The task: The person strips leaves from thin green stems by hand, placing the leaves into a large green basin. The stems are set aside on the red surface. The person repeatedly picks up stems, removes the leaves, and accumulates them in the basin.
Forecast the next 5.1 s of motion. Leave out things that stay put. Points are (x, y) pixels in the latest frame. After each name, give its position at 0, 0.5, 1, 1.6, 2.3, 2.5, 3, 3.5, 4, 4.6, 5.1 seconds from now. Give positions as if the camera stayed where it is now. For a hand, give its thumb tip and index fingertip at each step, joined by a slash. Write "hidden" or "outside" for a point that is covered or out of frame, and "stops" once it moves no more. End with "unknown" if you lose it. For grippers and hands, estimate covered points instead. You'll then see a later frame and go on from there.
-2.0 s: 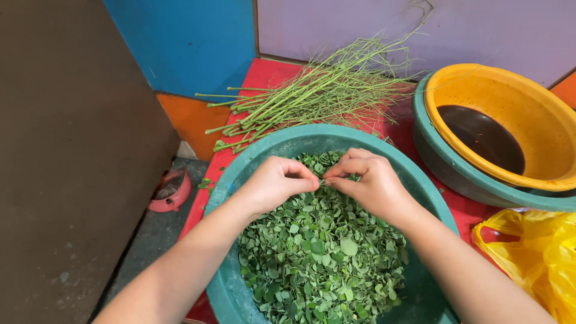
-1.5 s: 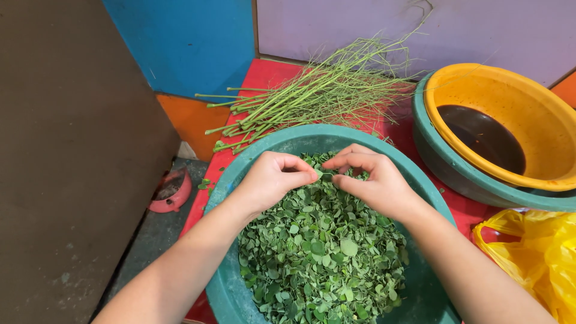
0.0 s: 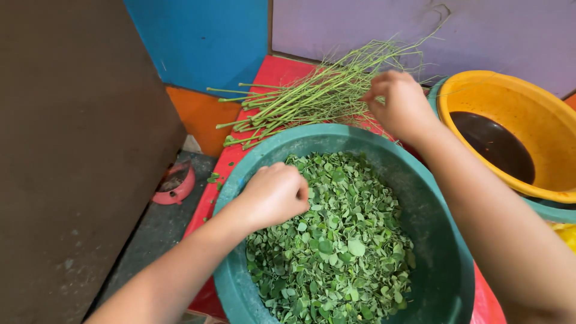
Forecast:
small leafy green sprig: hidden hidden (330, 194) (334, 196) (330, 199) (328, 199) (350, 186) hidden hidden hidden hidden
left hand: (300, 203)/(299, 205) (293, 216)/(292, 216) (329, 199)/(325, 193) (327, 200)/(323, 195) (325, 198)/(325, 200) (323, 196)/(323, 199) (315, 185)/(318, 187) (318, 186)/(320, 187) (319, 181)/(320, 179) (321, 173)/(325, 170) (318, 175)/(322, 173)
right hand: (370, 106)/(368, 96) (338, 194)/(334, 183) (336, 194)/(327, 186) (341, 194)/(336, 193) (335, 197)/(335, 192) (337, 199)/(332, 196) (359, 189)/(351, 184) (354, 139)/(354, 122) (352, 146)/(349, 144) (332, 186)/(321, 167) (342, 181)/(336, 180)

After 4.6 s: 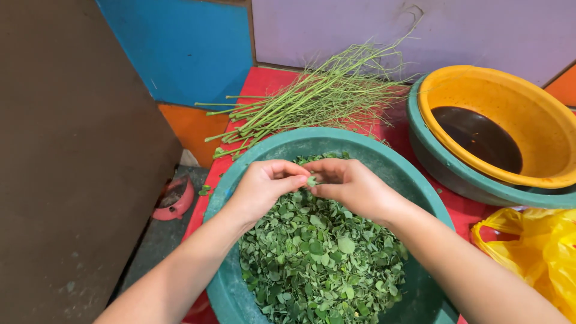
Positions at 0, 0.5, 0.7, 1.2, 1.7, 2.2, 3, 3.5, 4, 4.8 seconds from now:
small leafy green sprig: (311, 181) (312, 184) (312, 183) (316, 193) (316, 188) hidden hidden hidden hidden hidden
left hand: (303, 178)/(307, 175) (301, 180)/(305, 178) (301, 177)/(305, 176) (311, 196)/(313, 193) (308, 192)/(311, 193) (296, 175)/(301, 177) (297, 172)/(302, 171) (296, 172)/(303, 171) (298, 173)/(304, 172) (312, 129)/(314, 130)
right hand: (314, 191)/(302, 172) (325, 184)/(319, 184) (323, 184)/(318, 186) (320, 193)/(320, 198) (322, 187)/(318, 184) (339, 102)/(356, 74) (318, 177)/(313, 180) (315, 179)/(315, 181) (314, 184)/(306, 182) (333, 174)/(326, 164)

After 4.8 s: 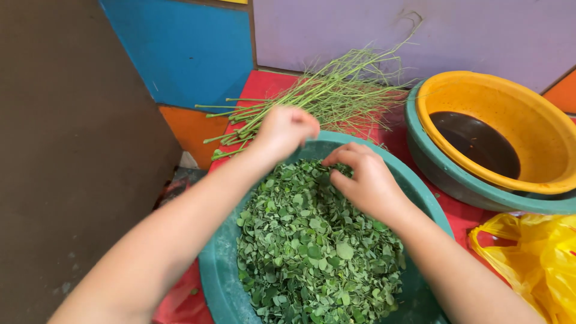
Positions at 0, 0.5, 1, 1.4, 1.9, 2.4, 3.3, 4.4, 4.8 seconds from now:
small leafy green sprig: hidden hidden hidden hidden hidden hidden (330, 178) (328, 175) (337, 169)
left hand: (313, 130)/(315, 132) (311, 147)/(307, 147) (303, 158)/(299, 157) (301, 149)/(301, 149) (301, 151)/(300, 151) (303, 153)/(302, 153) (323, 172)/(321, 169) (322, 172)/(320, 174) (313, 180)/(317, 174)
right hand: (334, 175)/(326, 165) (311, 204)/(313, 166) (327, 271)/(286, 237) (345, 209)/(322, 175) (328, 225)/(314, 207) (302, 227)/(310, 213) (338, 187)/(334, 189) (335, 180)/(336, 177) (348, 172)/(350, 172)

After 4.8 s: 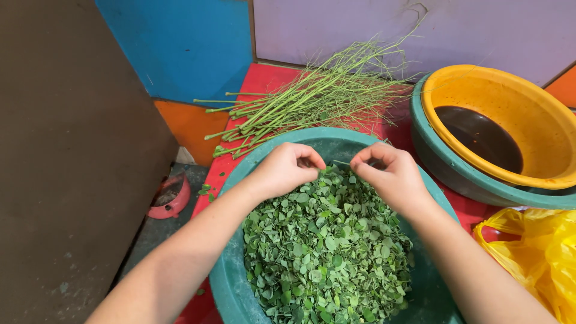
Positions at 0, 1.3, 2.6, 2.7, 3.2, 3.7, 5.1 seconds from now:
left hand: (317, 174)/(321, 169) (317, 168)/(317, 165) (325, 180)/(327, 182) (324, 181)/(325, 183) (323, 184)/(322, 185) (323, 179)/(322, 181) (322, 174)/(323, 175)
right hand: (353, 166)/(355, 166) (353, 206)/(341, 194) (337, 176)/(327, 166) (335, 180)/(327, 171) (344, 179)/(337, 177) (358, 165)/(342, 163) (358, 167)/(352, 169)

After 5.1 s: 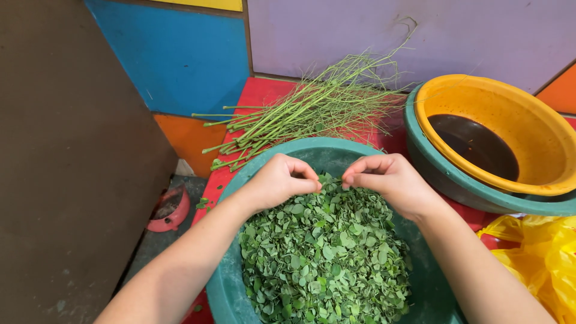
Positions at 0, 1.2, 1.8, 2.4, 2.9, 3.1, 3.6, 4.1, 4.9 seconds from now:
left hand: (317, 186)/(319, 187) (321, 190)/(323, 191) (316, 183)/(319, 186) (317, 183)/(321, 188) (320, 189)/(320, 192) (319, 189)/(318, 193) (315, 193)/(313, 196) (308, 191)/(309, 187) (332, 212)/(331, 210)
right hand: (352, 179)/(346, 180) (335, 186)/(331, 179) (347, 181)/(337, 172) (333, 189)/(329, 186) (339, 183)/(332, 182) (336, 184)/(331, 184) (334, 185)/(333, 186) (356, 154)/(349, 156) (347, 184)/(343, 179)

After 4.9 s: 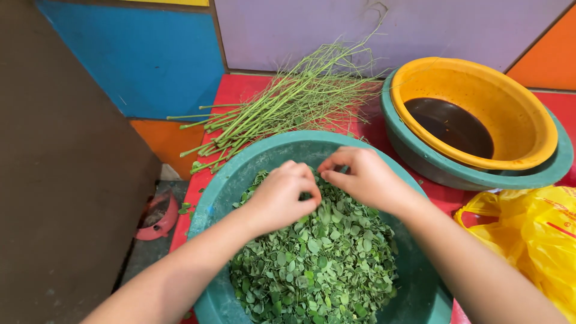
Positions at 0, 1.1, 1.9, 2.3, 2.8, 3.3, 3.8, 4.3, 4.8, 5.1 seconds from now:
small leafy green sprig: hidden hidden hidden hidden hidden hidden (335, 216) (323, 192) (324, 184) (318, 182)
left hand: (314, 204)/(313, 202) (300, 177)/(298, 174) (299, 180)/(298, 179) (295, 182)/(297, 170) (293, 164)/(293, 163) (325, 217)/(324, 211) (329, 223)/(327, 206) (315, 194)/(315, 191) (313, 193)/(313, 185) (313, 189)/(312, 188)
right hand: (327, 176)/(323, 170) (335, 172)/(329, 170) (334, 171)/(334, 171) (327, 178)/(322, 179) (320, 90)/(325, 76) (355, 242)/(363, 233) (345, 225)/(340, 218) (332, 198)/(331, 194) (336, 186)/(327, 188) (332, 182)/(320, 177)

